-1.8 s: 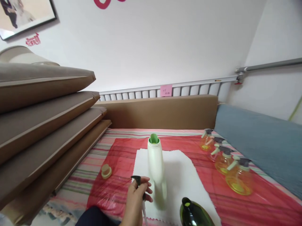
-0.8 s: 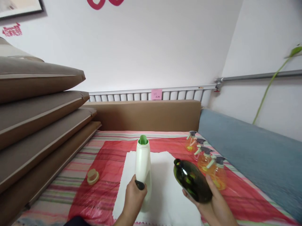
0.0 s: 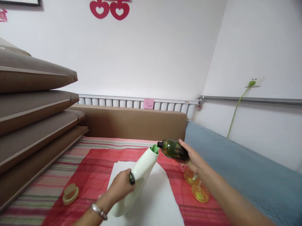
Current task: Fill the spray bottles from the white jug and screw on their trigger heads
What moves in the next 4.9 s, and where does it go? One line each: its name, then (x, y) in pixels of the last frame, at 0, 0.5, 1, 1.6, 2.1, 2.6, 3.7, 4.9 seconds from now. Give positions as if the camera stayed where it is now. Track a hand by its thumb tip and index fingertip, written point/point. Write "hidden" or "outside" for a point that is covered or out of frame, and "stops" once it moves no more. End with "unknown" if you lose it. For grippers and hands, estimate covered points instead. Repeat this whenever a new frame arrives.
white detergent jug: (136, 181) (134, 183) (139, 183) (139, 183) (138, 184) (137, 184) (128, 187) (134, 179)
dark green bottle: (174, 149) (181, 158) (184, 160) (182, 156) (178, 153) (169, 151) (176, 172) outside
black pump head: (132, 179) (123, 177) (128, 175) (128, 176) (127, 177) (126, 178) (106, 186) (93, 189)
left hand: (130, 187)/(133, 182) (122, 182)/(126, 178) (126, 179)/(130, 175) (125, 180)/(129, 176) (125, 181)/(129, 176) (124, 182)/(128, 177) (114, 187)/(115, 183) (101, 173)/(103, 174)
right hand: (178, 140)/(175, 144) (185, 148)/(181, 149) (186, 149)/(183, 149) (180, 146)/(181, 143) (175, 145)/(177, 138) (165, 150)/(165, 136) (185, 164)/(177, 164) (154, 218)/(145, 225)

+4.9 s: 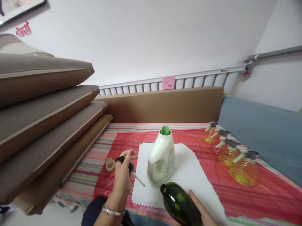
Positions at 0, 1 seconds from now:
dark green bottle: (181, 205) (157, 199)
black pump head: (126, 163) (133, 172)
left hand: (130, 151)/(132, 152) (146, 165)/(151, 171)
right hand: (185, 191)/(176, 195) (163, 182)/(152, 187)

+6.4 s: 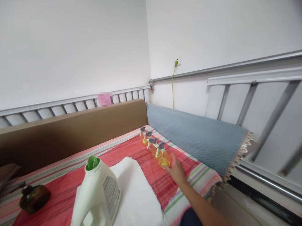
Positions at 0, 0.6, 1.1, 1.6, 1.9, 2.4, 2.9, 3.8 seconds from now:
yellow spray bottle: (164, 159) (164, 160) outside outside outside outside outside outside
grey trigger spray head: (160, 147) (163, 148) outside outside outside outside outside hidden
right hand: (165, 164)/(170, 154) (160, 161)/(165, 152) outside outside outside outside outside outside

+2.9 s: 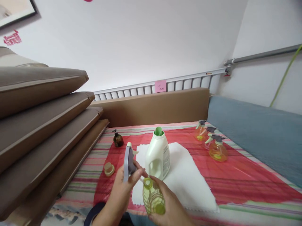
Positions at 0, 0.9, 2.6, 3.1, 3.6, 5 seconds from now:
white detergent jug: (158, 156) (158, 156) (159, 159) (157, 162) (158, 161) (166, 161)
yellow spray bottle: (154, 198) (155, 198) hidden (212, 153) (197, 134) (204, 139)
grey trigger spray head: (128, 163) (115, 168) (138, 157) (136, 153) (138, 150) (147, 147)
left hand: (137, 166)/(137, 167) (124, 166)/(125, 171) (145, 154)/(146, 151) (144, 152)/(145, 153) (145, 150)/(145, 152) (154, 148)/(154, 154)

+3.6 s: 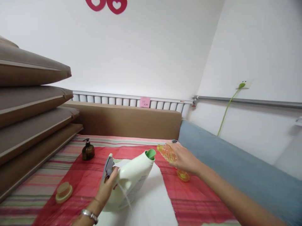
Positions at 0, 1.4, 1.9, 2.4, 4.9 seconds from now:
white detergent jug: (129, 181) (137, 180) (136, 180) hidden hidden
yellow spray bottle: (169, 154) (174, 160) (174, 159) (174, 157) (175, 161)
grey trigger spray head: (109, 167) (120, 163) (121, 164) hidden hidden
left hand: (117, 167)/(117, 169) (128, 165)/(126, 172) (128, 166)/(127, 170) unknown
right hand: (172, 160)/(165, 145) (183, 162)/(169, 152) (182, 160)/(168, 151) (179, 161)/(166, 153) (175, 168)/(173, 150)

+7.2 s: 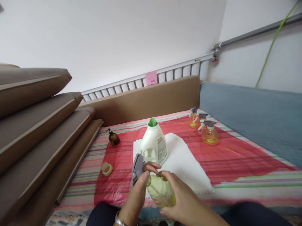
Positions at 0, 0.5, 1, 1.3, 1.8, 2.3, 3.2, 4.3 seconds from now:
yellow spray bottle: (161, 191) (167, 198) (174, 203) (172, 201) (169, 200) (168, 196) (163, 189) (154, 178)
grey trigger spray head: (138, 167) (149, 158) (150, 162) (150, 162) (146, 167) (144, 164) (141, 159) (127, 158)
left hand: (148, 171)/(155, 174) (152, 172)/(159, 169) (155, 174)/(164, 175) (154, 176)/(163, 173) (149, 177)/(157, 168) unknown
right hand: (165, 211)/(157, 176) (173, 218)/(158, 169) (186, 204)/(161, 187) (185, 205)/(159, 184) (186, 214)/(157, 183) (185, 209)/(158, 179) (161, 202)/(157, 169) (165, 191)/(162, 169)

